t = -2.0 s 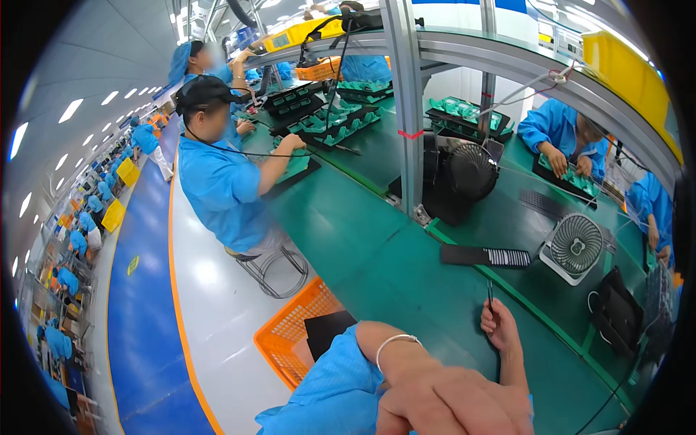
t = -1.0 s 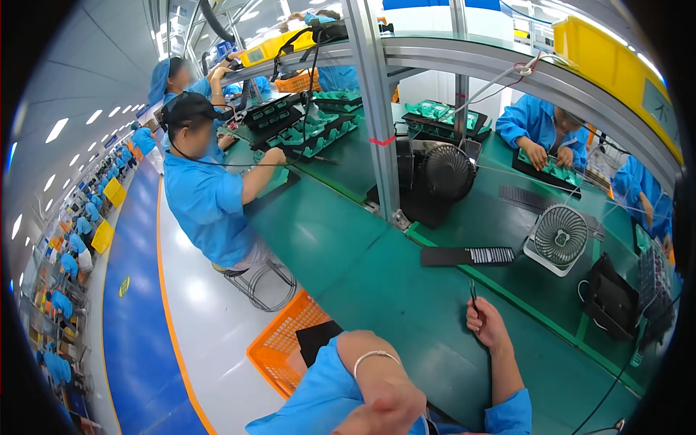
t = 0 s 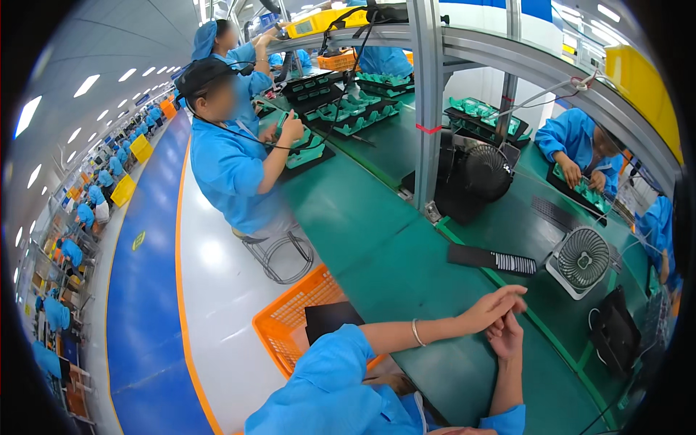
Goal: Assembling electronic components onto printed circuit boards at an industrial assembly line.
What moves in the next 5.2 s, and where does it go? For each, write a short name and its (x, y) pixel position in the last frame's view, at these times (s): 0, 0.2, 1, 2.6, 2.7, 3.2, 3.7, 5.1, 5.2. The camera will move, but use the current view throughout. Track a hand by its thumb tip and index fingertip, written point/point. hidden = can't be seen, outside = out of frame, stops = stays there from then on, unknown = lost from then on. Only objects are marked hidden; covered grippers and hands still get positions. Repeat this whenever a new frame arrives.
black tweezers: hidden hidden (501, 303) (509, 295) (509, 294) (509, 293) (509, 292) hidden hidden
left hand: (511, 299)/(520, 290) (503, 294)/(511, 297) (505, 314)/(514, 302) (482, 285)/(494, 264) (427, 310)/(470, 296) (235, 408)/outside outside (504, 302)/(511, 304) (505, 301)/(510, 305)

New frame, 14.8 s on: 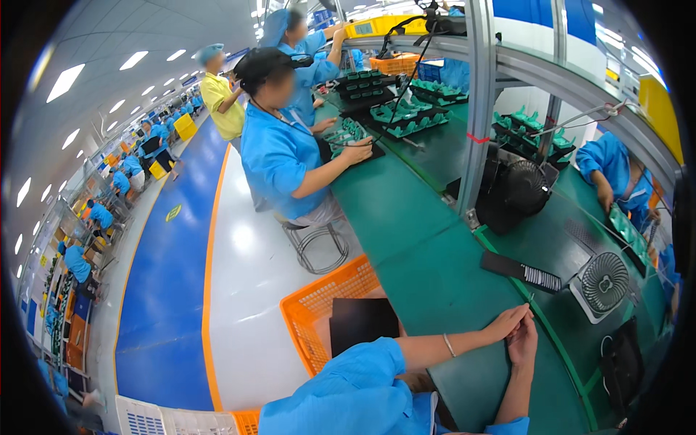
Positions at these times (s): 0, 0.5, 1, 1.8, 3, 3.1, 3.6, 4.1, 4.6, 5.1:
black tweezers: hidden (529, 301) (528, 301) (474, 286) hidden hidden outside outside outside (496, 399)
black foam mat: (355, 157) (355, 157) (355, 157) (403, 253) (449, 365) (467, 383) (498, 410) (495, 413) stops
green housing with circuit board: hidden (309, 157) (309, 157) (386, 191) (437, 297) (455, 322) (498, 359) (501, 355) (512, 372) (511, 378)
green housing with circuit board: hidden (357, 150) (357, 150) (410, 208) (474, 322) (492, 344) (525, 378) stops
green housing with circuit board: hidden (363, 160) (363, 160) (424, 226) (492, 349) (510, 371) (538, 399) stops
green housing with circuit board: hidden (370, 172) (370, 172) (440, 249) (510, 377) (523, 397) (550, 419) stops
left hand: (526, 305)/(530, 318) (525, 303)/(530, 316) (517, 304)/(519, 293) (382, 191)/(376, 186) (443, 299)/(435, 303) (458, 323)/(449, 326) (472, 367)/(490, 346) (460, 380)/(487, 362) (457, 388)/(481, 385) (490, 381)/(501, 381)
right hand: (528, 314)/(524, 310) (528, 311)/(524, 310) (528, 312)/(521, 312) (466, 286)/(461, 284) (533, 405)/(530, 399) (543, 419)/(541, 414) outside outside (490, 430)/(503, 423) (479, 416)/(493, 406)

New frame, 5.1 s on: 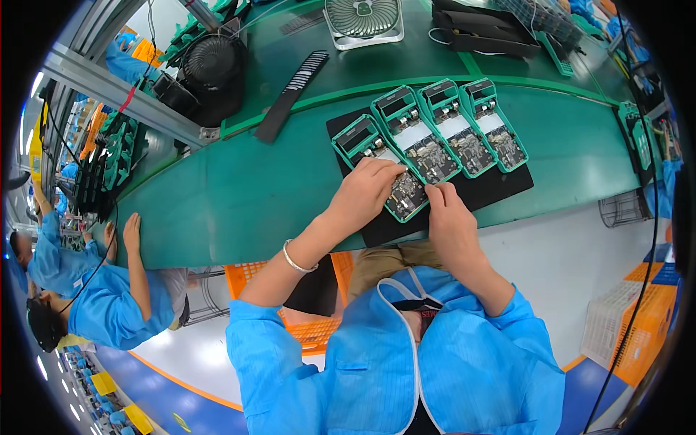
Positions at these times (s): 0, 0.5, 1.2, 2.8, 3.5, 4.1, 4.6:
black tweezers: (424, 183) (424, 182) (441, 186) (456, 168) (449, 158) (483, 168) (486, 166)
left hand: (393, 183)/(400, 170) (387, 191)/(405, 171) (381, 191)/(404, 175) (399, 170)/(422, 157) (414, 159)/(436, 144) (408, 162)/(436, 148) (409, 163)/(436, 149)
right hand: (437, 210)/(431, 190) (436, 212)/(430, 192) (451, 203)/(449, 189) (465, 195)/(464, 174) (457, 186)/(455, 167) (490, 186)/(491, 173) (493, 183)/(495, 171)

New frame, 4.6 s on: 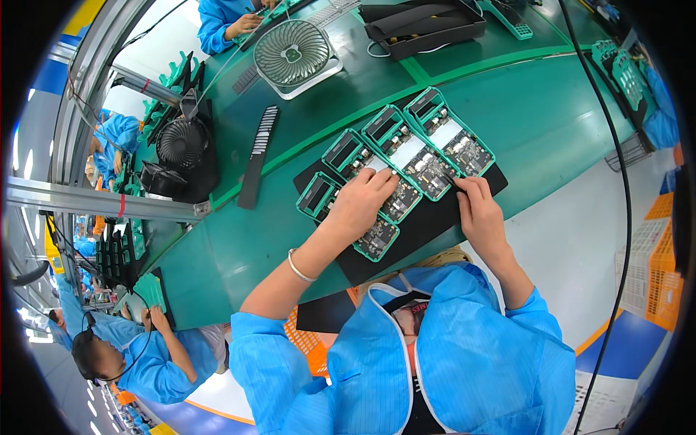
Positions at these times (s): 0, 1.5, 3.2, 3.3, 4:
black tweezers: (450, 181) (465, 166) (479, 163) (480, 163) (480, 147)
left hand: (375, 198)/(397, 177) (410, 171)/(431, 155) (415, 174)/(432, 157) (414, 174)/(432, 157) (451, 150)/(469, 135)
right hand: (462, 195)/(460, 183) (476, 182)/(473, 169) (488, 179)/(487, 168) (489, 178)/(489, 167) (495, 170)/(490, 153)

